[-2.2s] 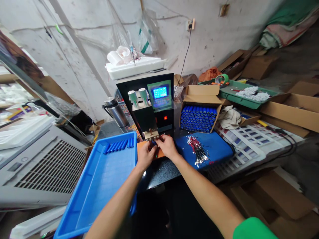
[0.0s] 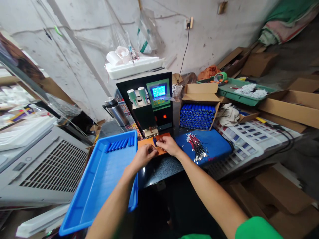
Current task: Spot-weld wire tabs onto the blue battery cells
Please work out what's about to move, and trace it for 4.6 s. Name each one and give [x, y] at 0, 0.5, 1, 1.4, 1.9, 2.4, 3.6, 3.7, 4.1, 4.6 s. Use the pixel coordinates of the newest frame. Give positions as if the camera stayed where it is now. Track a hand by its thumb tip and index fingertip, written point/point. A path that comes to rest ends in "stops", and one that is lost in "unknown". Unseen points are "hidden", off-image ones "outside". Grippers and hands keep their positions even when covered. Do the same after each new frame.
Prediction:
left hand: [157, 151]/[155, 153] [157, 151]/[154, 152] [156, 148]/[158, 142] [154, 143]/[153, 141] [156, 142]/[155, 144] [157, 142]/[156, 142] [157, 144]/[157, 139] stops
right hand: [156, 143]/[158, 145] [158, 143]/[160, 145] [161, 137]/[163, 140] [160, 138]/[161, 139] [160, 138]/[162, 139] [160, 137]/[162, 139] [155, 137]/[156, 139] stops

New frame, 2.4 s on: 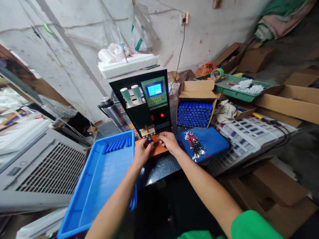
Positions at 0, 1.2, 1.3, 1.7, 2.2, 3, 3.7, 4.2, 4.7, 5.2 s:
blue battery cell: [150, 140] [150, 142] [150, 142] [150, 141] [150, 141] [151, 142] [155, 141] [179, 102] hidden hidden
right hand: [157, 136]/[159, 138] [152, 136]/[153, 138] [152, 136]/[153, 138] [152, 136]/[154, 139] [152, 136]/[153, 139] [152, 137]/[153, 139] [153, 143]/[154, 141] [179, 103]/[180, 100] [178, 103]/[177, 101] [193, 126]/[191, 128]

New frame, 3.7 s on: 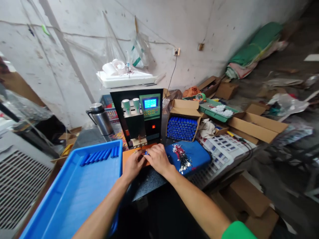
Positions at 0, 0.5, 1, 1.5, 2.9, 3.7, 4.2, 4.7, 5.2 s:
blue battery cell: [147, 153] [172, 117] hidden hidden hidden hidden hidden hidden hidden
wire lead with metal tabs: hidden hidden hidden [181, 142] [158, 153] [147, 159] stops
left hand: [145, 156]/[147, 152] [146, 155]/[147, 154] [146, 155]/[148, 154] [148, 154]/[149, 153] [151, 157]/[152, 155] [146, 161]/[146, 164] [110, 156]/[108, 162] [102, 157]/[91, 162] [106, 157]/[94, 161]
right hand: [145, 154]/[146, 153] [172, 118]/[172, 115] [170, 118]/[169, 116] [182, 139]/[181, 141] [158, 144]/[158, 146] [146, 158]/[147, 159] [148, 156]/[150, 158] stops

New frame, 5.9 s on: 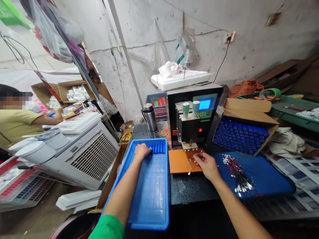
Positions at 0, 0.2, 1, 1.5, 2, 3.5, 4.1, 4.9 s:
bunch of blue battery cells: [147, 149] [145, 150] [140, 145] [174, 143] [175, 145] stops
wire lead with metal tabs: [192, 161] [190, 162] [192, 161] [194, 155] [195, 155] [194, 156] [194, 156] [195, 149]
left hand: [150, 148]/[145, 147] [151, 150]/[145, 147] [147, 145]/[146, 146] [184, 143]/[176, 141] [182, 145]/[177, 141] [180, 152]/[178, 142] [185, 157]/[185, 153] [193, 154]/[192, 150]
right hand: [193, 155]/[194, 157] [193, 156]/[194, 157] [194, 155]/[193, 157] [195, 152]/[194, 155] [195, 152]/[194, 155] [196, 153]/[195, 156] [196, 153]/[195, 156] [196, 147]/[195, 149]

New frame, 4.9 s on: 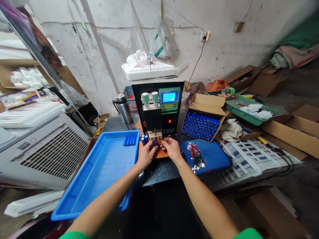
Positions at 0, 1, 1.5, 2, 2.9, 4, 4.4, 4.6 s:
blue battery cell: [155, 143] [155, 142] [155, 142] [156, 142] [159, 144] [159, 148] [155, 146] [156, 144]
left hand: [158, 146]/[159, 143] [158, 146]/[158, 140] [158, 146]/[158, 140] [158, 146]/[159, 141] [155, 153]/[154, 153] [159, 153]/[163, 144] [158, 148]/[158, 146] [160, 146]/[158, 148]
right hand: [161, 140]/[162, 141] [158, 139]/[158, 140] [159, 139]/[158, 140] [160, 143]/[160, 144] [162, 142]/[166, 147] [166, 141]/[166, 144] stops

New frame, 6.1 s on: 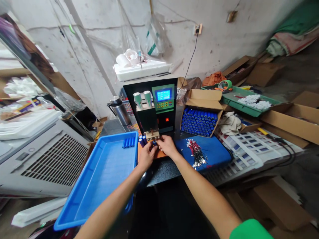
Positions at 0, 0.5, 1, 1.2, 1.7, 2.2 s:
blue battery cell: [154, 143] [154, 143] [154, 144] [155, 143] [157, 144] [175, 127]
right hand: [156, 139]/[157, 142] [156, 139]/[156, 142] [155, 139]/[156, 142] [160, 140]/[160, 141] [158, 144]/[158, 144] [176, 129]/[175, 126]

